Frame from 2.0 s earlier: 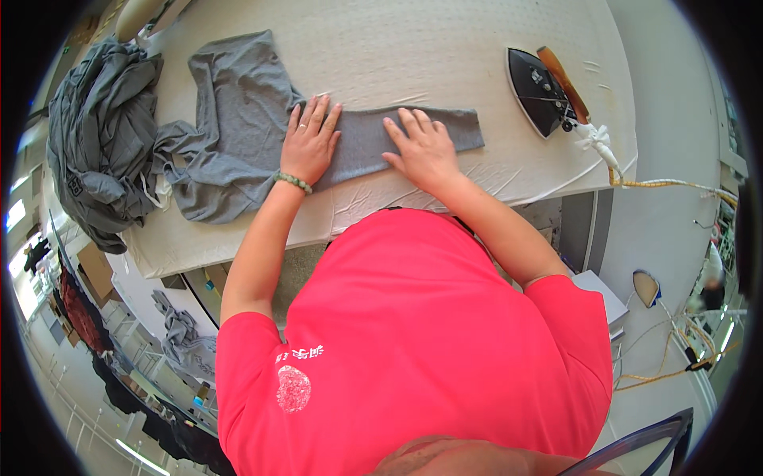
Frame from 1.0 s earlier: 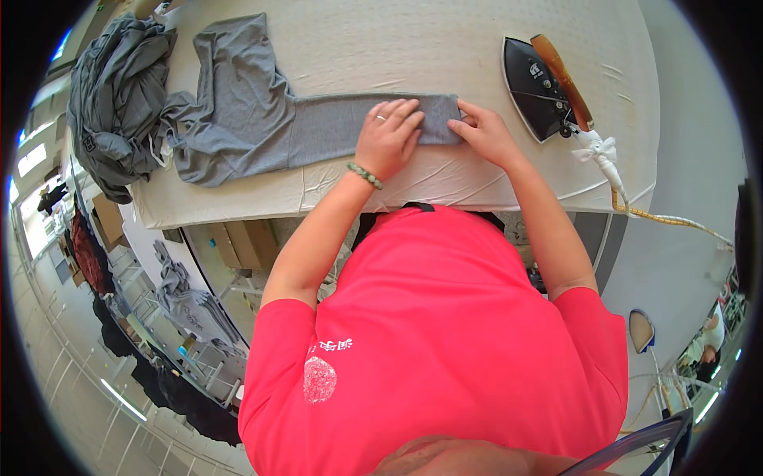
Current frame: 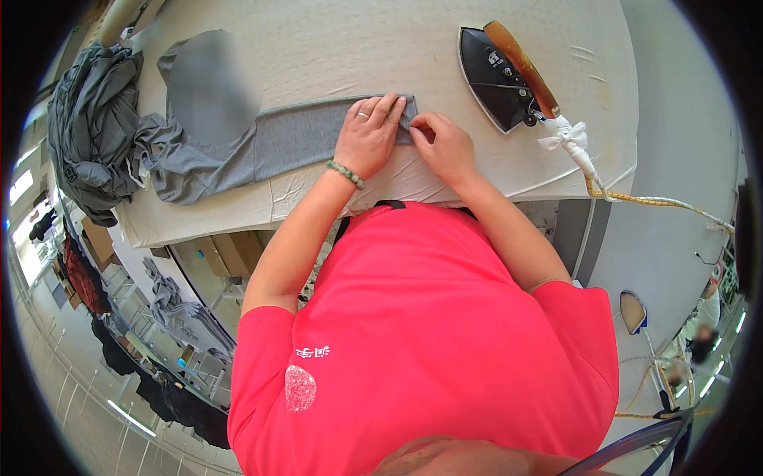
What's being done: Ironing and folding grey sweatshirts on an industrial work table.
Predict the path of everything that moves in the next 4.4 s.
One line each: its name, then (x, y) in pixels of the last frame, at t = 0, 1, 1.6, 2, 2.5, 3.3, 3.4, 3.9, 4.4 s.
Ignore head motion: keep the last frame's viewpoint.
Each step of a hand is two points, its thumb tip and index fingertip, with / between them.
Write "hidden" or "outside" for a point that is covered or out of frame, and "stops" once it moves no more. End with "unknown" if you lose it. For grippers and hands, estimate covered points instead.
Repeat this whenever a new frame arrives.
grey hooded sweatshirt with MERCI print: (224, 133) (232, 135) (228, 140) (221, 136) (223, 140) (208, 130) (232, 142) (312, 185) (179, 171)
black steam iron with wooden handle: (503, 77) (475, 115) (440, 119) (351, 106) (295, 119) (513, 71) stops
left hand: (393, 126)/(402, 99) (419, 139)/(408, 95) (405, 136)/(399, 100) (295, 128)/(273, 114) (249, 189)/(239, 184) (149, 190)/(151, 163) (158, 239)/(164, 210) (185, 257)/(189, 244) (100, 189)/(96, 192)
right hand: (415, 129)/(417, 119) (487, 106)/(495, 86) (450, 116)/(459, 102) (357, 99)/(375, 82) (313, 116)/(317, 94) (504, 30)/(515, 9) (469, 23)/(474, 8) (354, 15)/(363, 15) (436, 102)/(435, 88)

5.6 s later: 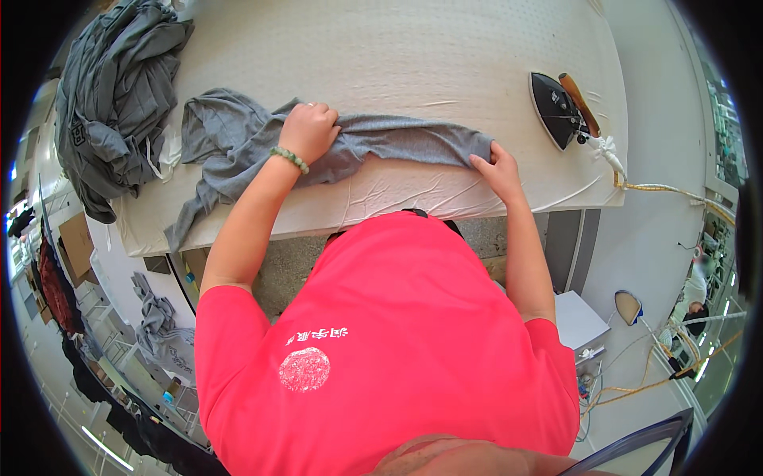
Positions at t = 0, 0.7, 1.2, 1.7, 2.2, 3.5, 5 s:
grey hooded sweatshirt with MERCI print: (280, 143) (220, 189) (307, 151) (311, 135) (312, 133) (338, 161) (319, 155)
left hand: (334, 129)/(332, 121) (96, 255)/(95, 260) (314, 124)/(294, 117) (335, 87)/(316, 90) (332, 83)/(314, 88) (353, 114)/(342, 105) (325, 96)/(314, 94)
right hand: (474, 154)/(477, 146) (380, 192)/(366, 160) (489, 182)/(485, 162) (470, 145)/(471, 136) (476, 140)/(481, 124) (510, 144)/(519, 131) (481, 133)/(489, 122)

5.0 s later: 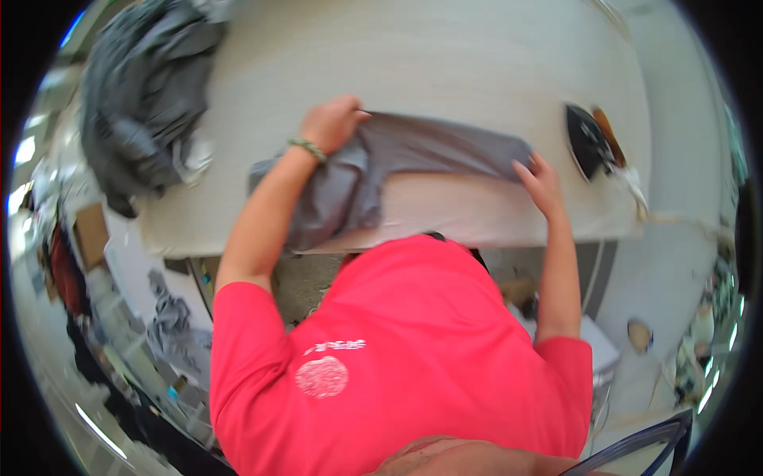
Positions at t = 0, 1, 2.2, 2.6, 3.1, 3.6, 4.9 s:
black steam iron with wooden handle: (591, 140) (591, 140) (591, 140) (591, 140) (587, 138) (543, 162) (404, 150)
left hand: (366, 114)/(355, 111) (417, 193)/(422, 171) (493, 201)/(499, 177) (503, 191)/(504, 167) (507, 195)/(512, 174) (507, 193)/(512, 175) (325, 158)/(319, 148)
right hand: (515, 163)/(523, 151) (447, 189)/(448, 173) (514, 148)/(501, 133) (512, 149)/(504, 133) (599, 137)/(605, 125) (550, 146)/(556, 137) (413, 151)/(429, 140)

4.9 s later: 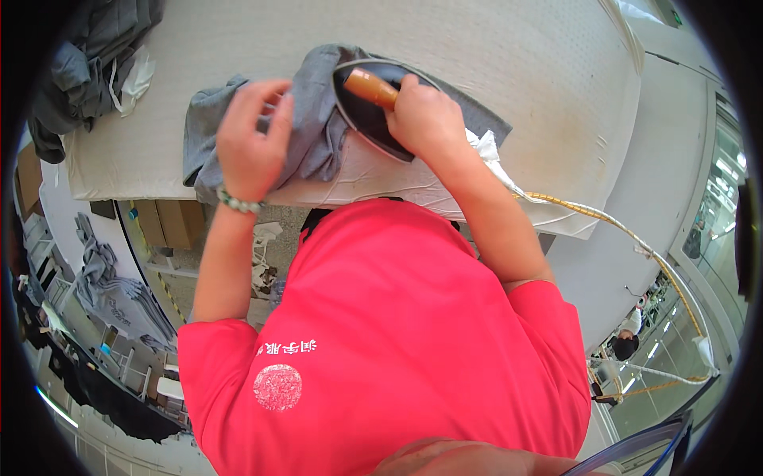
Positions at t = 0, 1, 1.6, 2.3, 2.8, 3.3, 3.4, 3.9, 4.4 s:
grey hooded sweatshirt with MERCI print: (308, 125) (314, 119) (430, 199) (376, 179) (409, 186) (401, 167) (397, 165) (404, 168) (410, 198)
black steam iron with wooden handle: (384, 105) (570, 164) stops
left hand: (291, 99)/(285, 85) (193, 97)/(178, 104) (321, 189)/(304, 179) (290, 212)/(280, 207) (255, 183)/(251, 178) (313, 155)/(300, 151) (320, 163)/(311, 158) (290, 145)/(287, 137) (316, 245)/(309, 240)
right hand: (390, 106)/(410, 97) (477, 106)/(485, 95) (592, 175)/(591, 160) (446, 146)/(447, 138) (519, 133)/(515, 130) (500, 153)/(497, 149) (500, 149)/(497, 142) (527, 133)/(522, 124) (511, 159)/(510, 156)

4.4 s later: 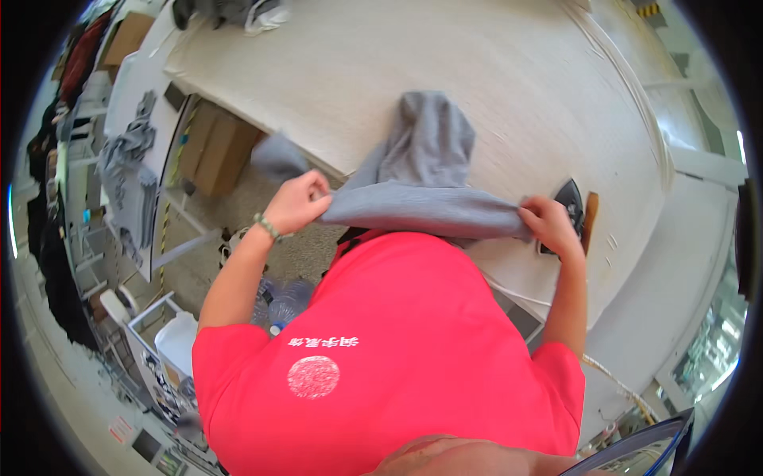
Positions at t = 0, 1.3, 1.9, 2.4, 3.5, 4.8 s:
grey hooded sweatshirt with MERCI print: (423, 190) (417, 84) outside (534, 122) (463, 96) (444, 102)
left hand: (326, 200)/(323, 194) outside unknown
right hand: (523, 211)/(524, 212) (570, 128)/(572, 122) (555, 274)/(565, 265) (583, 292)/(582, 290) (347, 138)/(352, 134) (487, 187)/(494, 185)

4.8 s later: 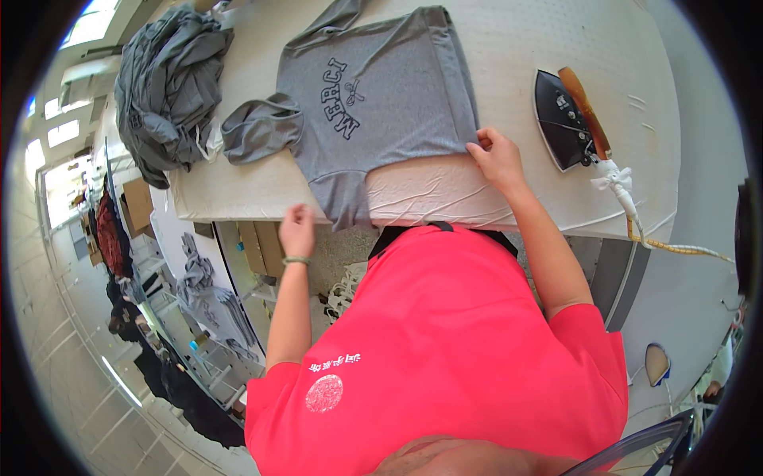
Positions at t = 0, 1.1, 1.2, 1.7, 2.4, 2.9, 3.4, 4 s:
grey hooded sweatshirt with MERCI print: (376, 101) (393, 86) (398, 84) (393, 85) (371, 99) (354, 107) (361, 99) (389, 92)
left hand: (309, 209)/(301, 208) (400, 21)/(423, 26) (405, 22)/(424, 28) (411, 15)/(416, 18) (333, 12)/(341, 12) (302, 17)/(312, 15) (314, 7)/(324, 1) (439, 4)/(444, 1)
right hand: (471, 143)/(478, 135) (449, 164)/(460, 158) (449, 164)/(460, 160) (447, 166)/(455, 160) (446, 185)/(448, 187) (437, 189)/(445, 183) (437, 188)/(446, 181) (460, 179)/(463, 185)

